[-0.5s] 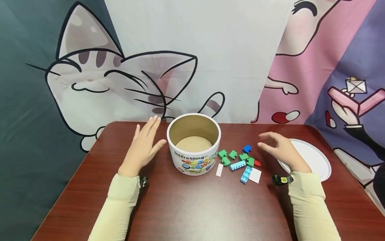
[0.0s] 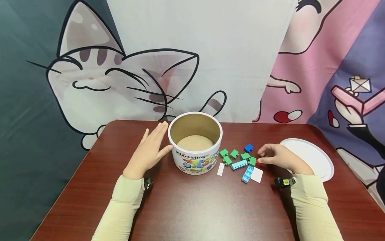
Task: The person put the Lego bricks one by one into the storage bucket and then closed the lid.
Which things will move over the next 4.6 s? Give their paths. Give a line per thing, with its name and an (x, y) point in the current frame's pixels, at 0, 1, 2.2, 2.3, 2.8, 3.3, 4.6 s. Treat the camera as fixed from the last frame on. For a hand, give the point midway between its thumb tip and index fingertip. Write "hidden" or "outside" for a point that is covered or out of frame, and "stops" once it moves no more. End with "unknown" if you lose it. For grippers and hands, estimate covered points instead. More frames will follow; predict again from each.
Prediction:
small red brick: (259, 163) (259, 158) (241, 136) (238, 133) (221, 122) (201, 121) (185, 148)
right hand: (258, 159) (260, 161) (243, 138) (240, 136) (222, 125) (201, 123) (234, 128)

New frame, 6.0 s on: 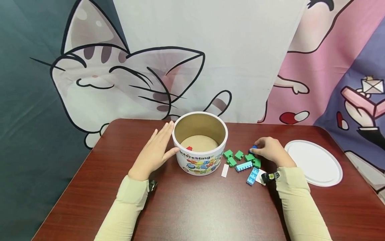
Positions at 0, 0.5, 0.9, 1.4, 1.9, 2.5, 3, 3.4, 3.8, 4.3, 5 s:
dark blue brick: (254, 149) (255, 147) (252, 144) (244, 137) (237, 130) (214, 123) (202, 130) (200, 139) stops
right hand: (253, 149) (253, 147) (251, 144) (244, 137) (238, 130) (214, 123) (202, 125) (213, 121) (230, 128) (246, 151) (262, 172)

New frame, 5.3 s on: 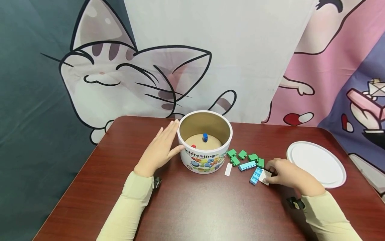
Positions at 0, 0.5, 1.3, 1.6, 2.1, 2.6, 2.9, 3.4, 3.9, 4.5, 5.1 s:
white square tile: (265, 177) (265, 176) (264, 168) (257, 158) (250, 142) (235, 131) (221, 126) (201, 131) (195, 142) stops
right hand: (267, 179) (266, 180) (266, 172) (260, 161) (252, 145) (237, 134) (222, 129) (204, 129) (217, 125) (245, 141) (258, 154)

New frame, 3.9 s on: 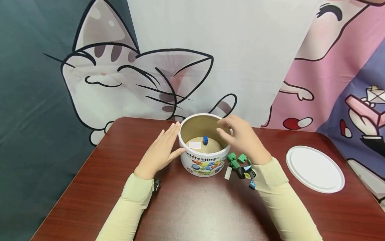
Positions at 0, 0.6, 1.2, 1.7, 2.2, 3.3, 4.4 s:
green brick: (261, 166) (261, 166) (261, 166) (261, 166) (261, 166) (258, 156) (245, 136)
right hand: (218, 128) (245, 144) (258, 158) (262, 166) (261, 168) (259, 158) (247, 137)

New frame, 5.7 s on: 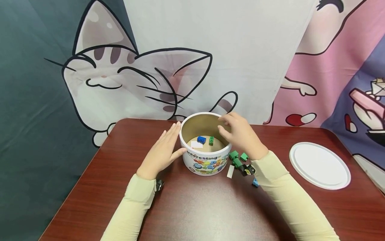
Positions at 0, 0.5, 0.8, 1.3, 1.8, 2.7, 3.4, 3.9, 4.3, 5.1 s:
wide light blue brick: (256, 182) (256, 182) (256, 182) (256, 182) (259, 176) (259, 174) (252, 158) (246, 143) (240, 134) (217, 123)
right hand: (219, 124) (235, 130) (246, 142) (256, 166) (259, 180) (261, 179) (252, 158) (247, 144) (243, 135) (219, 123)

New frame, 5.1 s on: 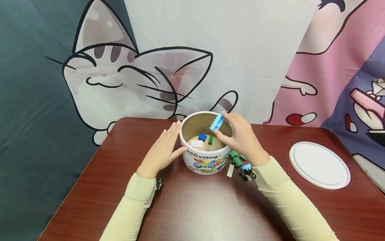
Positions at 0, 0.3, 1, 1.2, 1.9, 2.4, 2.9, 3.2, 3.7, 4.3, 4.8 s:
wide light blue brick: (217, 123) (213, 125) (221, 147) stops
narrow light blue brick: (247, 167) (247, 167) (247, 167) (247, 167) (247, 167) (247, 167) (246, 168) (246, 167) (247, 166) (250, 163) (247, 154)
right hand: (219, 123) (213, 123) (217, 123) (223, 123) (244, 143) (250, 158) (251, 168) (249, 170) (250, 169) (253, 167) (249, 157)

